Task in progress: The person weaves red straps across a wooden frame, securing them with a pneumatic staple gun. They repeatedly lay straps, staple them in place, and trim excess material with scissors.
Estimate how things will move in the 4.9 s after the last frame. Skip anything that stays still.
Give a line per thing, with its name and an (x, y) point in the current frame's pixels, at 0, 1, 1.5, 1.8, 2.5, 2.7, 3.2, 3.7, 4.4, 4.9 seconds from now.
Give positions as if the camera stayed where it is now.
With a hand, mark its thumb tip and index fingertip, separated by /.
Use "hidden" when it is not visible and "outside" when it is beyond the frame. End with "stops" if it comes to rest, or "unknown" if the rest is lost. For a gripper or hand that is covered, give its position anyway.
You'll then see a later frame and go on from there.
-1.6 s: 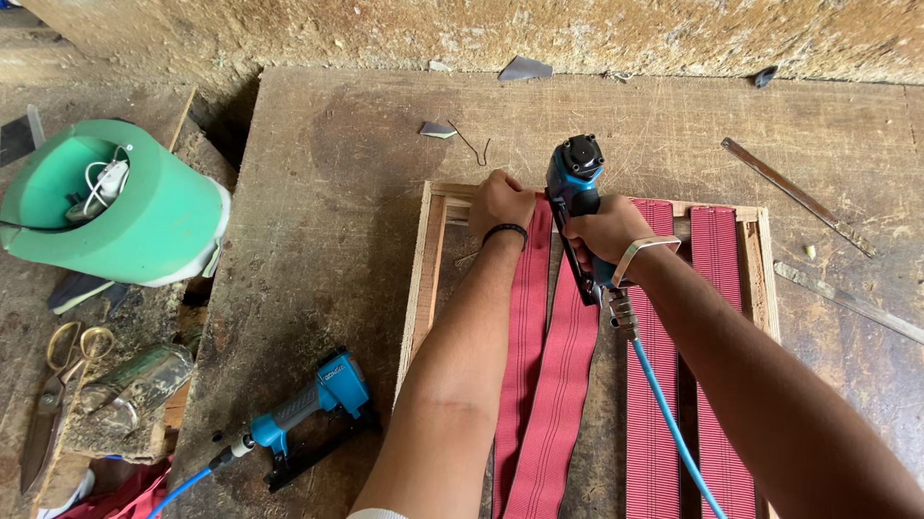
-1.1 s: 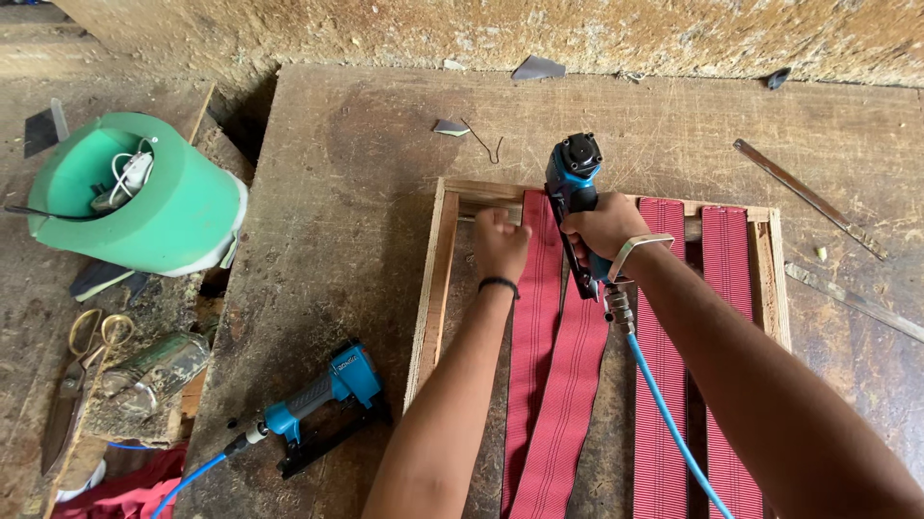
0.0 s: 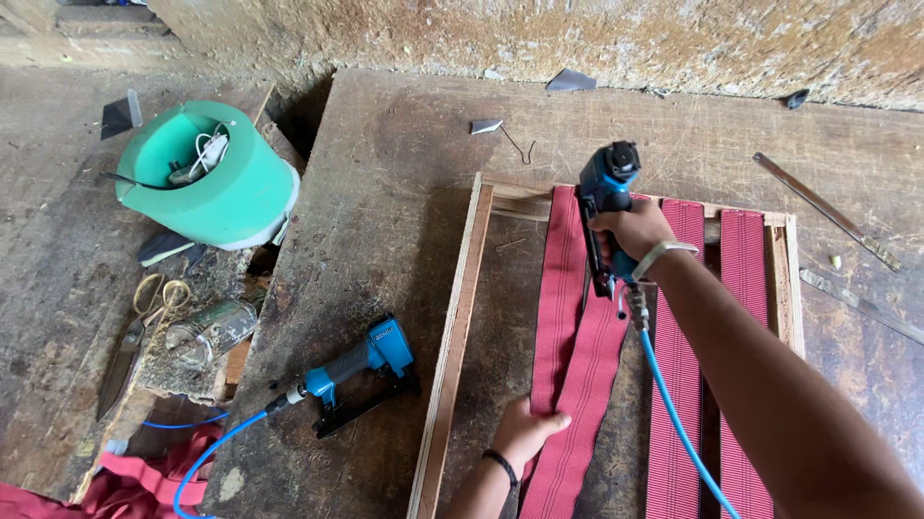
blue pneumatic staple gun: (609, 205) (754, 394) outside outside stops
red webbing strap: (585, 389) (599, 391) (672, 488) (692, 477) (660, 482) (667, 492) outside (683, 465) (718, 445) outside
red webbing strap: (553, 339) (560, 341) (560, 341) (565, 339) (535, 402) (549, 398) (581, 460) stops
left hand: (567, 416)/(564, 411) outside/(532, 489) outside outside outside outside (679, 470)/(697, 487) (673, 438)/(686, 473) outside outside
right hand: (594, 223)/(600, 231) (724, 413)/(754, 362) outside outside outside outside outside outside outside/(711, 500) outside/(707, 494)

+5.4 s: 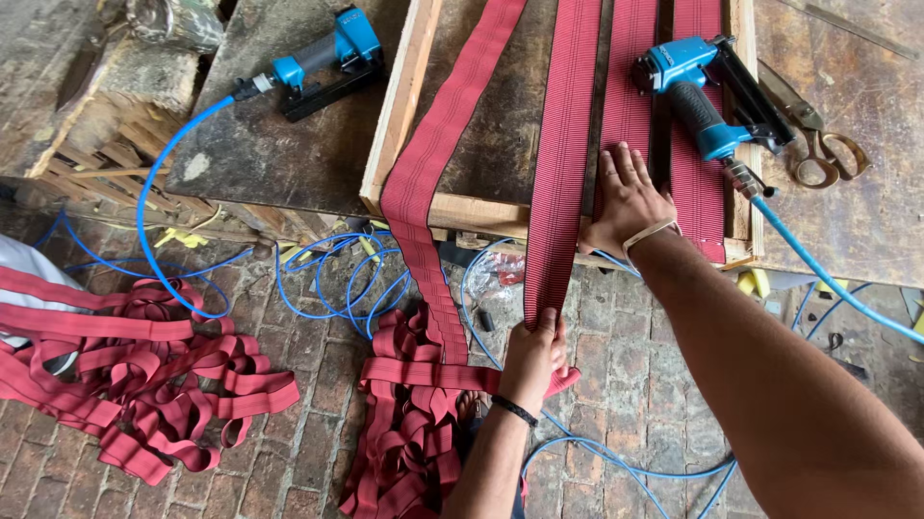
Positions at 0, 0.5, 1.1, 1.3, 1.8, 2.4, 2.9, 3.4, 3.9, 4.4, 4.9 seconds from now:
blue pneumatic staple gun: (707, 95) (707, 95) (707, 95) (730, 78) (646, 288) (602, 281) (586, 270) (629, 285) (656, 210) (648, 162) (648, 162)
red webbing strap: (567, 101) (561, 99) (577, 101) (580, 100) (587, 132) (589, 141) (593, 137) (591, 132) (581, 105) (552, 85) (552, 85)
red webbing strap: (455, 94) (455, 94) (455, 94) (455, 94) (455, 94) (455, 94) (455, 94) (455, 94) (455, 94) (494, 45) (514, 59)
left hand: (551, 309)/(563, 336) (535, 280)/(540, 298) (551, 282)/(552, 275) (552, 284)/(551, 280) (556, 292)/(555, 288) (560, 292)/(558, 290) (563, 287)/(561, 289) (574, 291)/(580, 295) (553, 310)/(533, 291) (471, 140)/(449, 108) (517, 118)/(533, 117)
right hand: (582, 249)/(605, 148) (577, 253)/(606, 149) (613, 155)/(649, 122) (673, 153)/(729, 90) (616, 329)/(626, 337) (586, 327)/(594, 325) (569, 318)/(577, 318) (607, 324)/(615, 331) (651, 258)/(670, 224) (531, 262)/(555, 191) (508, 261)/(538, 184)

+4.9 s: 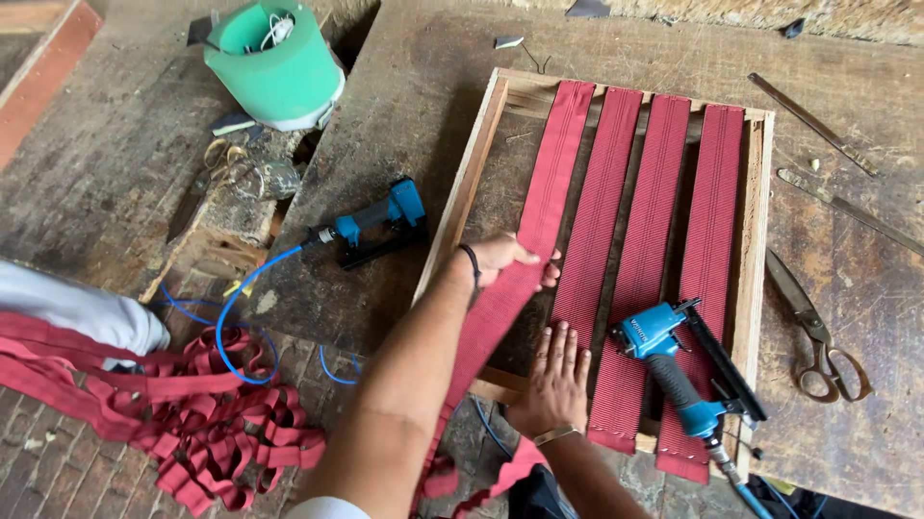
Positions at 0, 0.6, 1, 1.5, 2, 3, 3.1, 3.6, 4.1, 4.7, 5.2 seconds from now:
blue pneumatic staple gun: (679, 365) (679, 365) (679, 365) (679, 365) (679, 365) (681, 343) (647, 356) (539, 464) (522, 461) (493, 443) (517, 455)
red webbing strap: (534, 238) (518, 210) (514, 240) (507, 244) (525, 212) (535, 248) (541, 256) (550, 260) (557, 265) (555, 264) (549, 262)
left hand: (541, 256)/(557, 256) (516, 338)/(521, 364) (504, 363)/(509, 389) (493, 389)/(501, 414) (502, 363)/(508, 377) (502, 397)/(506, 396) (500, 401)/(504, 396) (516, 417)/(510, 405) (525, 424)/(515, 425) (520, 424)/(525, 422) (524, 420)/(524, 425)
right hand: (515, 397)/(553, 326) (518, 358)/(551, 295) (524, 357)/(549, 288) (514, 363)/(541, 286) (504, 364)/(534, 291) (646, 366)/(700, 317) (623, 384)/(678, 342) (529, 470)/(536, 489) (511, 466)/(530, 489) (480, 453)/(508, 474) (504, 460)/(517, 484)

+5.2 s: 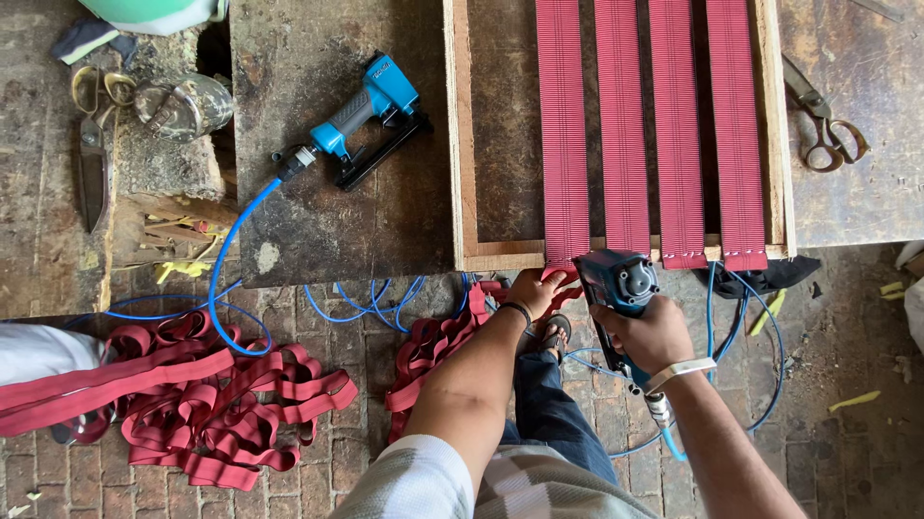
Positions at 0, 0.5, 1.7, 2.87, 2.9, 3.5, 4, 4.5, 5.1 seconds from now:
blue pneumatic staple gun: (621, 306) (656, 293) (703, 115) stops
large brass-handled scissors: (820, 112) (820, 112) (757, 118) (612, 244) (611, 245) (621, 246) (645, 241) (687, 237) (651, 243)
red webbing strap: (622, 108) (622, 108) (622, 108) (622, 108) (622, 108) (622, 108) (622, 108) (611, 84) (612, 70)
red webbing strap: (562, 108) (551, 106) (546, 57) (528, 92) (526, 93) (524, 92) (529, 73) stops
left hand: (564, 273)/(559, 276) (561, 272)/(559, 277) (609, 188)/(577, 147) (526, 262)/(496, 271) (527, 262)/(497, 272) (521, 265)/(500, 278) (546, 276)/(521, 264) (564, 282)/(551, 282) (575, 279)/(567, 280)
right hand: (596, 314)/(612, 328) (631, 301)/(637, 295) (748, 163)/(770, 139) (638, 257)/(636, 256) (633, 257)/(633, 257) (633, 265)/(635, 256) (678, 257)/(676, 250) (715, 253)/(706, 254) (668, 255)/(686, 249)

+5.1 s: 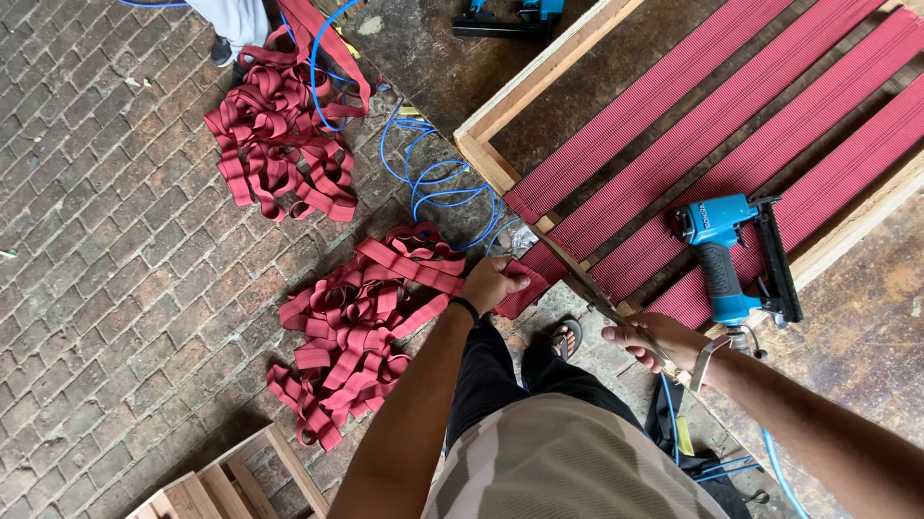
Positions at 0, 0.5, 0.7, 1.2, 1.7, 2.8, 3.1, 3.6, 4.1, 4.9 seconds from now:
large brass-handled scissors: (596, 297) (588, 283) (601, 290) (599, 246) (704, 168) (728, 158) (738, 152) (722, 141) stops
red webbing strap: (700, 137) (706, 125) (721, 125) (768, 111) stops
red webbing strap: hidden hidden hidden hidden outside outside outside (564, 34) outside outside
left hand: (529, 280)/(526, 278) (530, 277)/(525, 274) (529, 273)/(528, 263) (477, 229)/(474, 220) outside outside outside (587, 14)/outside outside outside
right hand: (604, 330)/(624, 347) (589, 321)/(604, 336) (598, 334)/(620, 338) (603, 287)/(611, 306) (659, 196)/(653, 203) (672, 183)/(702, 182) (680, 179)/(709, 178) outside outside outside

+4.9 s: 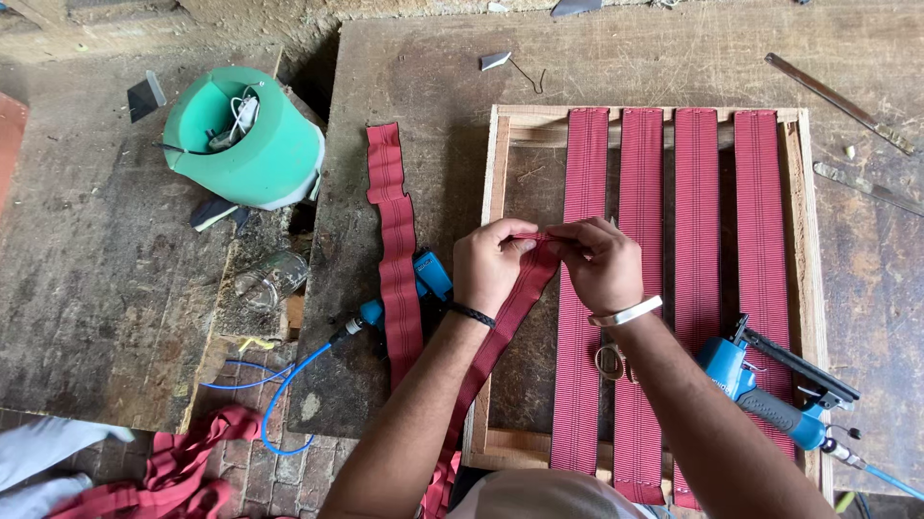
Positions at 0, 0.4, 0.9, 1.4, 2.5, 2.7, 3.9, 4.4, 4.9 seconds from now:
blue pneumatic staple gun: (765, 386) (765, 386) (761, 362) (641, 121) (561, 92) (552, 94) (566, 88) (555, 96) (632, 160)
red webbing strap: (502, 324) (501, 301) (529, 244) (536, 236) (526, 241) (529, 241) (531, 240) (534, 241) (524, 243)
left hand: (534, 241)/(533, 226) (516, 192)/(516, 194) (548, 101)/(544, 105) (540, 107)/(526, 107) (538, 128)/(517, 123) (536, 131)/(525, 134) (533, 134)/(523, 137) (535, 136)/(526, 137) (533, 139)/(516, 132)
right hand: (554, 243)/(551, 228) (687, 286)/(683, 274) (774, 409)/(798, 364) (628, 161)/(641, 167) (554, 120)/(559, 125) (546, 124)/(551, 131) (562, 119)/(565, 123) (552, 127)/(556, 132) (632, 210)/(649, 162)

